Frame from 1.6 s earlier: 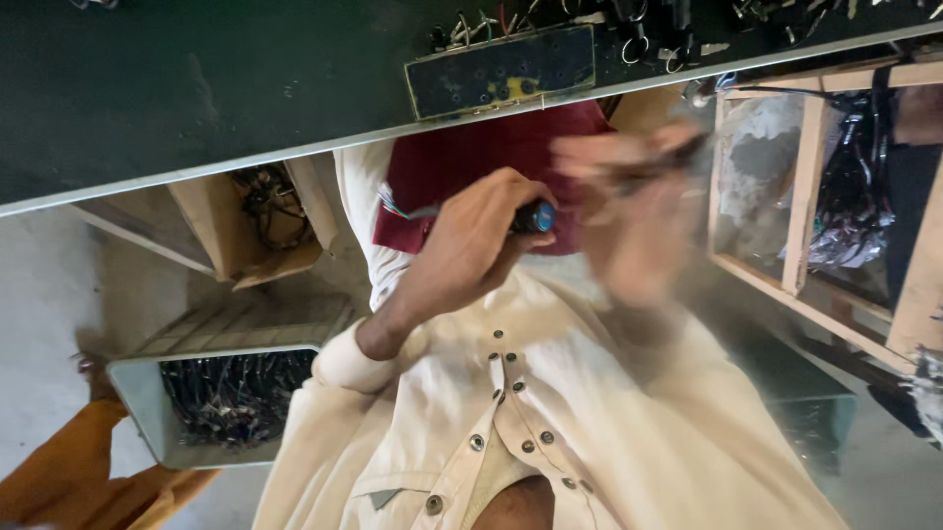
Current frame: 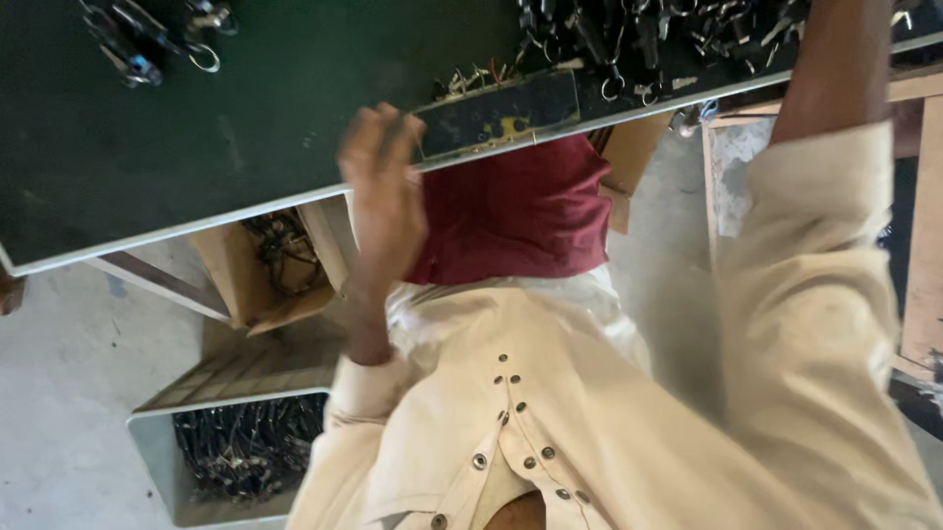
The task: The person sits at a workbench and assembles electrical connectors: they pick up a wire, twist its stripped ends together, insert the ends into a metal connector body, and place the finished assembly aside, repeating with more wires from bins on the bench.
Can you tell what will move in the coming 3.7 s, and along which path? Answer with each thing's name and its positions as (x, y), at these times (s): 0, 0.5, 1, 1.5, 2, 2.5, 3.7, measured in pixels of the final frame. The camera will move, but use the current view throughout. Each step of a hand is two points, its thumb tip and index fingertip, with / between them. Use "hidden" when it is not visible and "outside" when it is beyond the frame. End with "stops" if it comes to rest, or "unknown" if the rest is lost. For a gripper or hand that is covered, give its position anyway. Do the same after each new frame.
black cable with red and green wires and white terminals: hidden hidden hidden (496, 162) (467, 168) (496, 194) (501, 208)
left hand: (402, 168)/(407, 123) (491, 229)/(512, 202) (480, 215)/(474, 184) (479, 177)/(469, 130) (475, 201)/(444, 156) (496, 210)/(502, 202) (505, 224)/(511, 214)

